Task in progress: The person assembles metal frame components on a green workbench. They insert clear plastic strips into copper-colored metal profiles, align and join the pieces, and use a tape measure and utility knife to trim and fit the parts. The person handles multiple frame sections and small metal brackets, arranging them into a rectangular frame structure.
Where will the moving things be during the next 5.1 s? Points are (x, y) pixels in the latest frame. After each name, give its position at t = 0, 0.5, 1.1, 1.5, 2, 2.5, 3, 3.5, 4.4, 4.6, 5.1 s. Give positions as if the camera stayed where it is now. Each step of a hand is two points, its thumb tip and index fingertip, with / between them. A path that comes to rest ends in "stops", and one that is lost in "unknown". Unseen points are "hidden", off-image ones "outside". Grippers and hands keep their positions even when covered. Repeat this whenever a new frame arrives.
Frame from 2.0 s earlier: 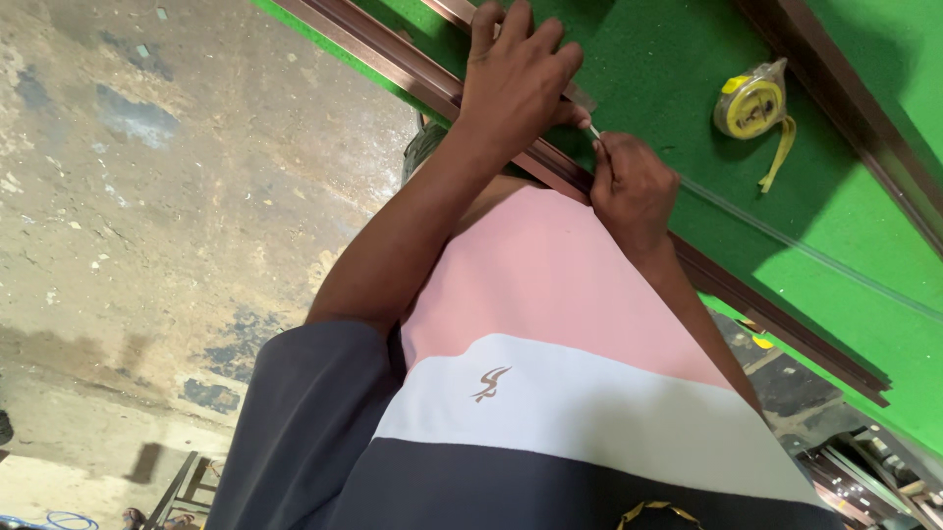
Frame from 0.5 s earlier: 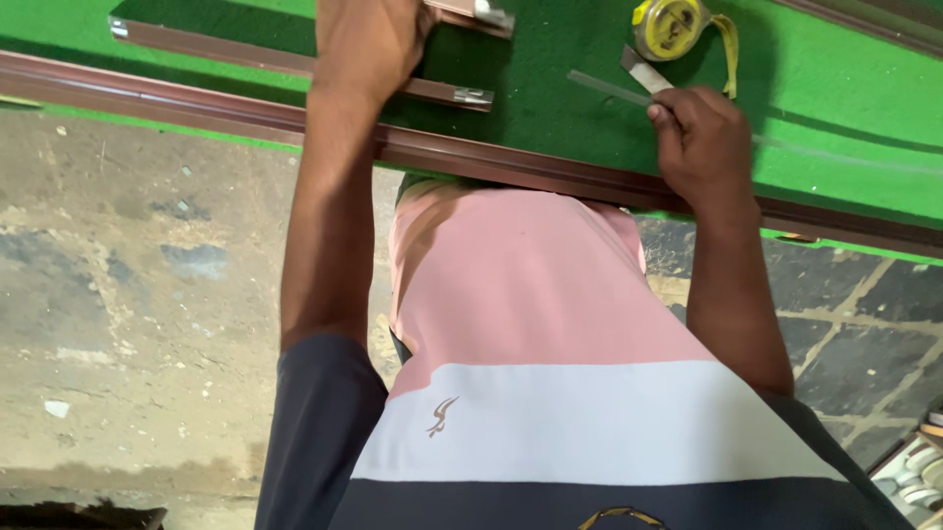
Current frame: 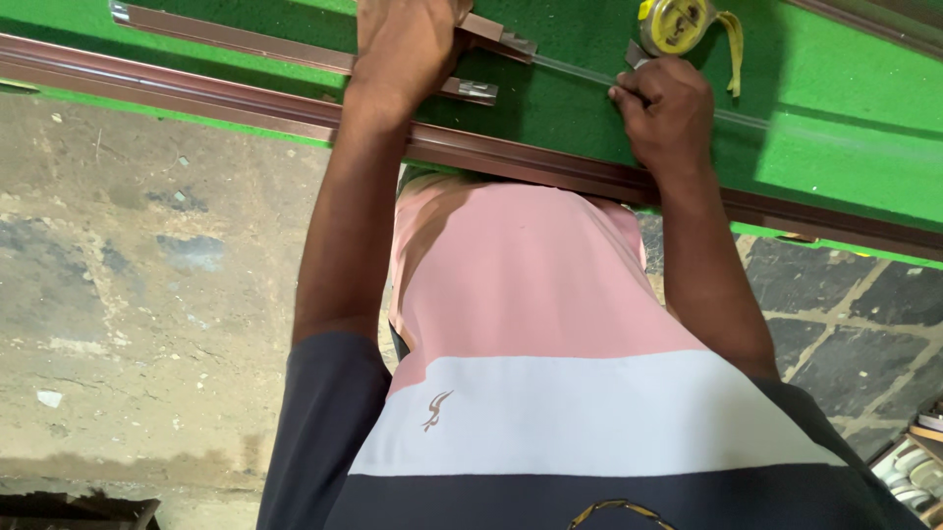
short copper-colored metal profile: (413, 12) (408, 7) (399, 10) (416, 28) (407, 19) (408, 18) (373, 31) (405, 11) (405, 11) (405, 11) outside
clear plastic strip: (744, 121) (743, 134) (741, 130) (749, 164) (803, 158) (808, 165) (777, 106) stops
knife blade with white handle: (638, 57) (638, 57) (638, 57) (638, 57) (638, 57) (638, 57) (646, 74) (668, 90) (611, 78) (610, 91) (592, 76)
left hand: (454, 6)/(453, 9) (460, 7)/(457, 7) (473, 51)/(466, 26) (504, 80)/(502, 59) (500, 60)/(505, 50) (496, 57)/(509, 54) (514, 107)/(498, 90) (402, 177)/(391, 171) (411, 170)/(408, 161) (391, 176)/(372, 164) (544, 63)/outside
right hand: (616, 91)/(622, 85) (595, 88)/(601, 84) (708, 129)/(708, 120) (602, 112)/(611, 107) (675, 120)/(675, 123) (632, 102)/(639, 109) (664, 96)/(680, 86) (672, 89)/(684, 85) (600, 87)/(612, 73) (602, 90)/(610, 89) (590, 92)/(601, 61)

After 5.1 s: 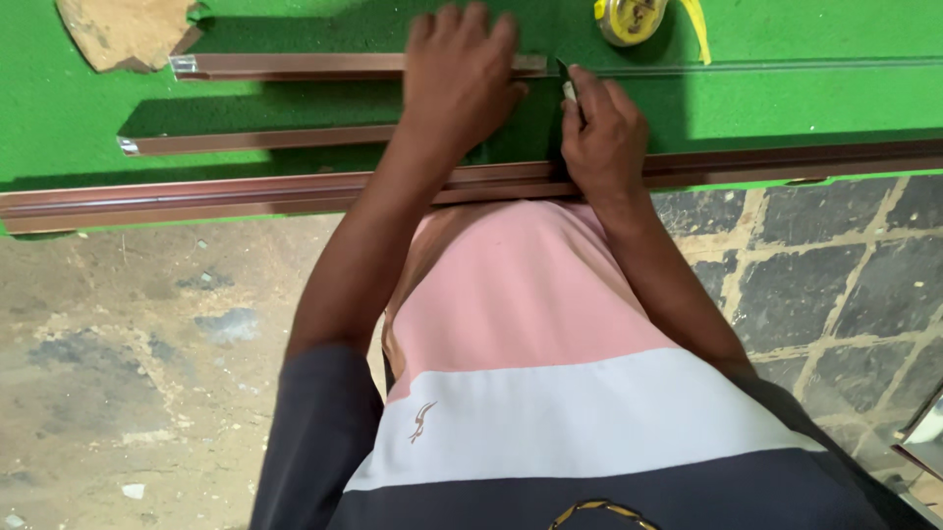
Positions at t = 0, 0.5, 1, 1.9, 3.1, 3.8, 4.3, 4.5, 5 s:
short copper-colored metal profile: (361, 66) (360, 64) (353, 63) (354, 59) (391, 118) (382, 148) (396, 130) (403, 128) (424, 70)
clear plastic strip: (759, 66) (759, 66) (759, 66) (759, 66) (830, 84) (852, 139) (874, 92) (867, 73) outside
knife blade with white handle: (569, 88) (564, 80) hidden hidden (675, 57) stops
left hand: (519, 88)/(508, 31) (535, 63)/(522, 41) (532, 49)/(522, 44) (540, 63)/(523, 40) (563, 156)/(554, 114) (552, 198)/(537, 156) (567, 180)/(554, 138) (575, 174)/(558, 132) (605, 89)/(587, 64)
right hand: (570, 100)/(573, 70) (568, 103)/(565, 64) (567, 93)/(557, 64) (626, 34)/(634, 8) (615, 137)/(619, 139) (624, 183)/(623, 186) (642, 148)/(652, 162) (650, 141)/(672, 162) (809, 10)/outside

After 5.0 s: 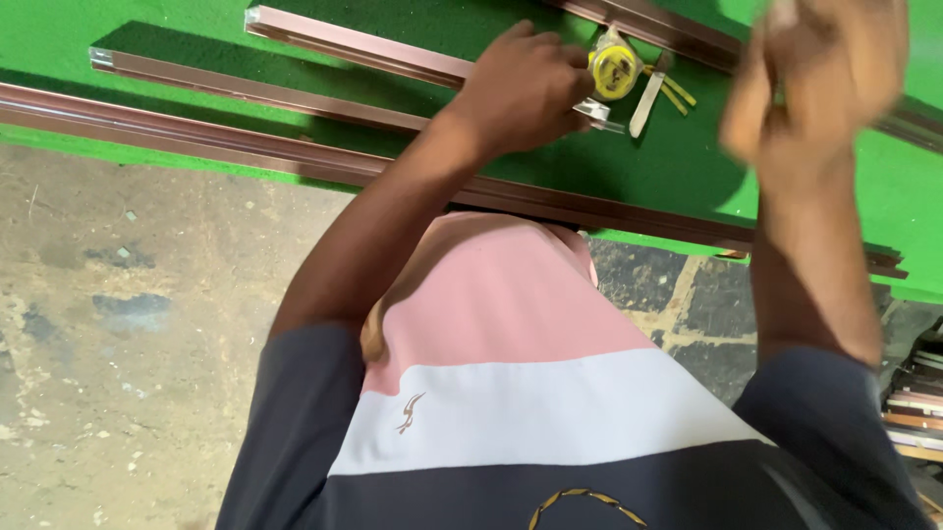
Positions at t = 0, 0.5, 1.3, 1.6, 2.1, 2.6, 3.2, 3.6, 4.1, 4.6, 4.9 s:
short copper-colored metal profile: (427, 65) (454, 83) (454, 83) (454, 83) (454, 83) (404, 60) (409, 57) (407, 55) (410, 59) (497, 88) (445, 71)
clear plastic strip: (794, 89) (804, 22) (804, 22) (804, 22) (804, 22) (804, 22) (804, 22) (804, 22) hidden hidden hidden
knife blade with white handle: (650, 96) (650, 96) (552, 110) (505, 117) (496, 116) (492, 121) (487, 117) (480, 115) hidden hidden hidden
left hand: (581, 124)/(570, 99) (421, 153)/(400, 131) (416, 226)/(417, 223) (415, 226)/(401, 212) (356, 212)/(348, 214) (488, 106)/(458, 36) (473, 70)/(455, 39) (471, 72)/(459, 41) (478, 83)/(454, 35) (335, 227)/(331, 226) (393, 241)/(372, 231)

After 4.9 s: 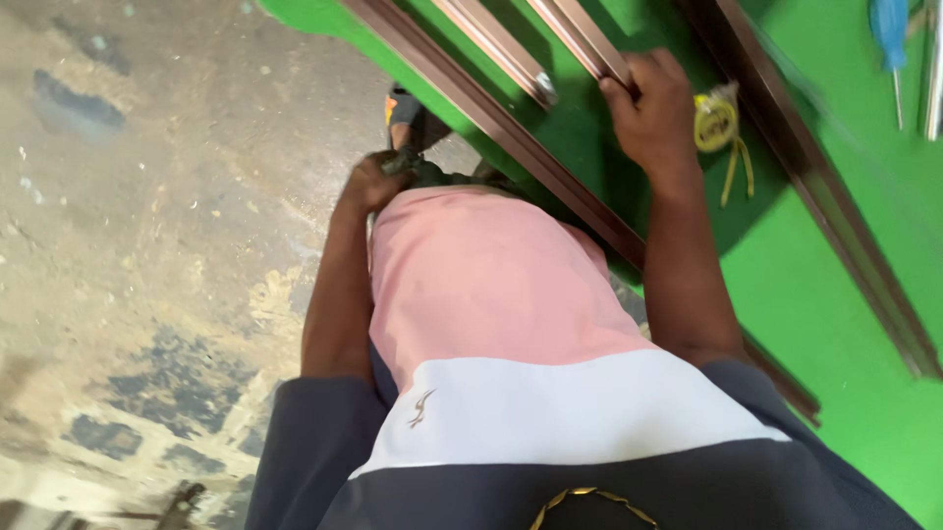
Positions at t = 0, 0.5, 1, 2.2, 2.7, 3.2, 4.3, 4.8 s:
short copper-colored metal profile: (575, 29) (548, 11) outside outside outside outside outside outside
left hand: (412, 172)/(394, 153) (403, 178)/(397, 167) (369, 158)/(371, 149) outside outside outside outside outside
right hand: (602, 85)/(612, 66) (580, 11)/outside (618, 114)/(624, 110) (724, 106)/(721, 100) unknown

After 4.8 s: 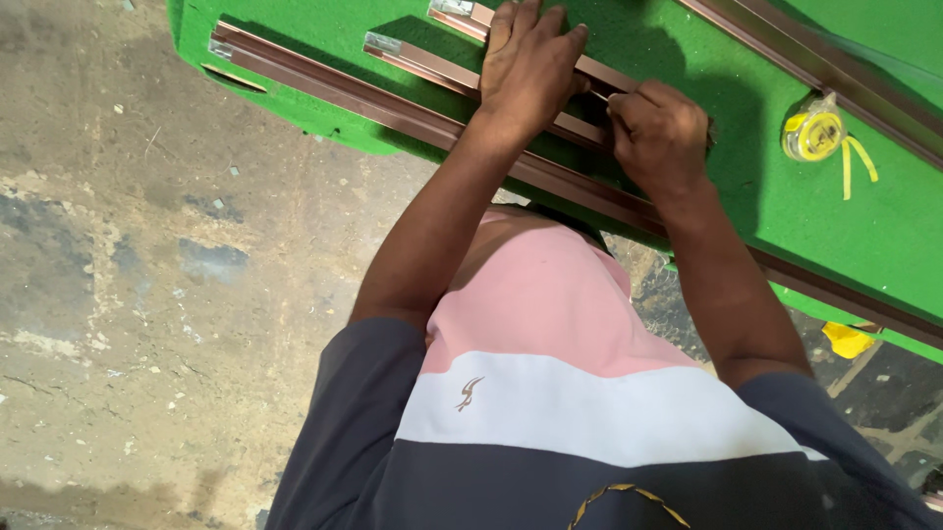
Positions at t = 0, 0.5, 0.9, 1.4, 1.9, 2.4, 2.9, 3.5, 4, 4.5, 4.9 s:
short copper-colored metal profile: (575, 68) (581, 70) (565, 64) (555, 21) (500, 35) (563, 72) stops
knife blade with white handle: (601, 96) (662, 68) hidden hidden hidden hidden outside stops
long copper-colored metal profile: (597, 197) (597, 197) (597, 197) (597, 197) (597, 197) (597, 197) (597, 197) (650, 203) (682, 244) (687, 280) (680, 279)
left hand: (584, 82)/(582, 28) (581, 84)/(580, 17) (389, 170)/(386, 160) (410, 257)/(404, 258) (399, 231)/(393, 232) (464, 234)/(455, 225) (446, 287)/(436, 268) (449, 236)/(427, 217) (471, 160)/(455, 142) (456, 205)/(430, 173) (478, 205)/(482, 171)
right hand: (611, 106)/(614, 104) (695, 83)/(685, 74) (668, 52)/(684, 26) (589, 66)/(592, 50) (533, 62)/(541, 33) (588, 298)/(592, 294) (549, 367)/(550, 362) (782, 273)/(802, 302) (758, 276)/(805, 313) (769, 299)/(826, 333) (757, 286)/(815, 319)

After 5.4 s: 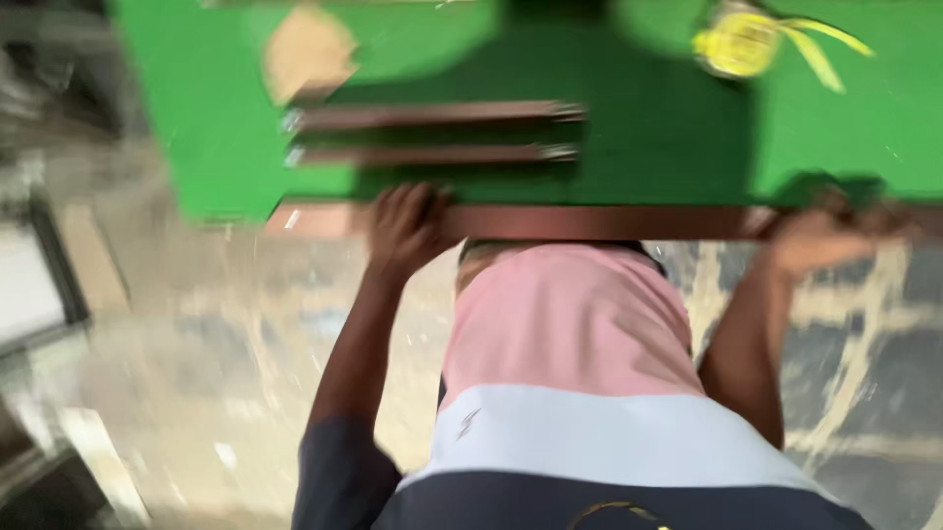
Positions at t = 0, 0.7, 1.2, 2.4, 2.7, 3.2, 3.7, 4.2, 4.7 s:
short copper-colored metal profile: (435, 115) (435, 115) (435, 115) (435, 115) (435, 115) (435, 115) (435, 115) (435, 115) (479, 110)
long copper-colored metal profile: (648, 222) (710, 228) (769, 239) (763, 230) (769, 231) (766, 223) (787, 225) (756, 221) (709, 230)
long copper-colored metal profile: (706, 6) (706, 6) (706, 6) outside outside outside outside outside (846, 4)
left hand: (463, 227)/(444, 198) (563, 235)/(557, 206) (601, 248)/(599, 207) (605, 246)/(608, 201) (610, 245)/(616, 204) (619, 251)/(616, 202) (631, 248)/(632, 205) (635, 246)/(635, 201) (628, 264)/(603, 242)
right hand: (875, 210)/(913, 203) outside outside outside outside outside outside outside (559, 120)/(552, 98)

